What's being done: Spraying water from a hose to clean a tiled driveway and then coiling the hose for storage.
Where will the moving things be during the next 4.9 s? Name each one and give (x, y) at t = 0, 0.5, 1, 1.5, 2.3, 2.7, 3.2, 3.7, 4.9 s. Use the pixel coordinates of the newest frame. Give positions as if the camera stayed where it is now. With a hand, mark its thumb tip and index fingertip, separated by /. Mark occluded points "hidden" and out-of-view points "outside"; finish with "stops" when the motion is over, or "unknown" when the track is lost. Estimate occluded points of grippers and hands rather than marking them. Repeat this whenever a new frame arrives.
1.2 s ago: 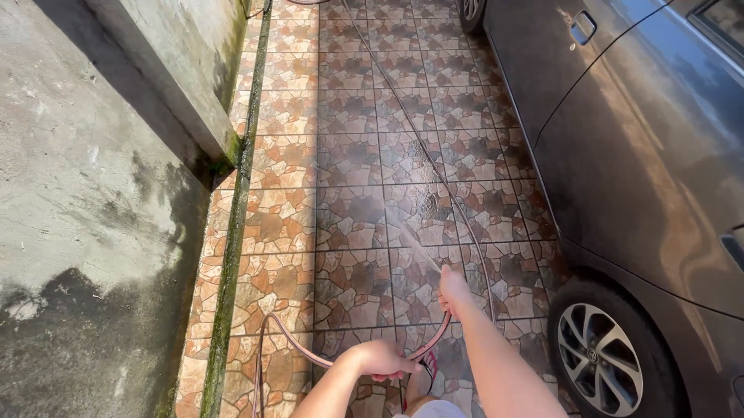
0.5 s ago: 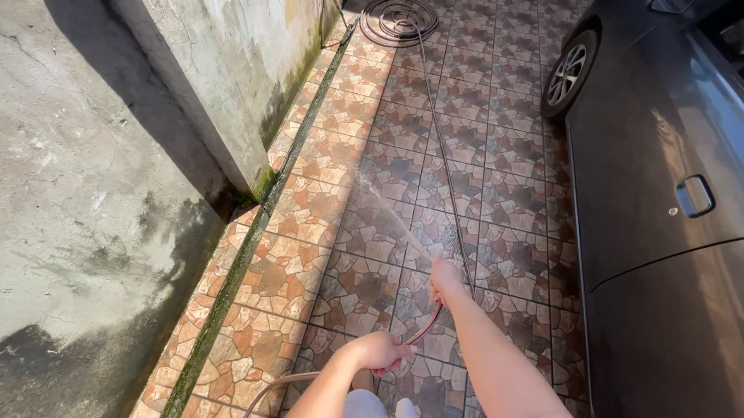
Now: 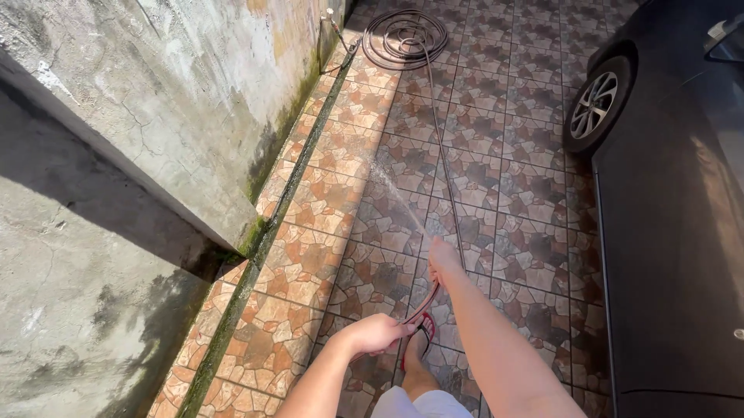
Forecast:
pinkish-brown garden hose: (423, 304) (426, 146) (418, 48) outside outside (405, 30) stops
left hand: (415, 327)/(390, 346) (425, 147)/(408, 163) (406, 35)/(389, 45) outside outside outside outside outside unknown
right hand: (438, 235)/(438, 256) (435, 118)/(436, 120) (428, 39)/(424, 41) outside outside outside outside outside outside

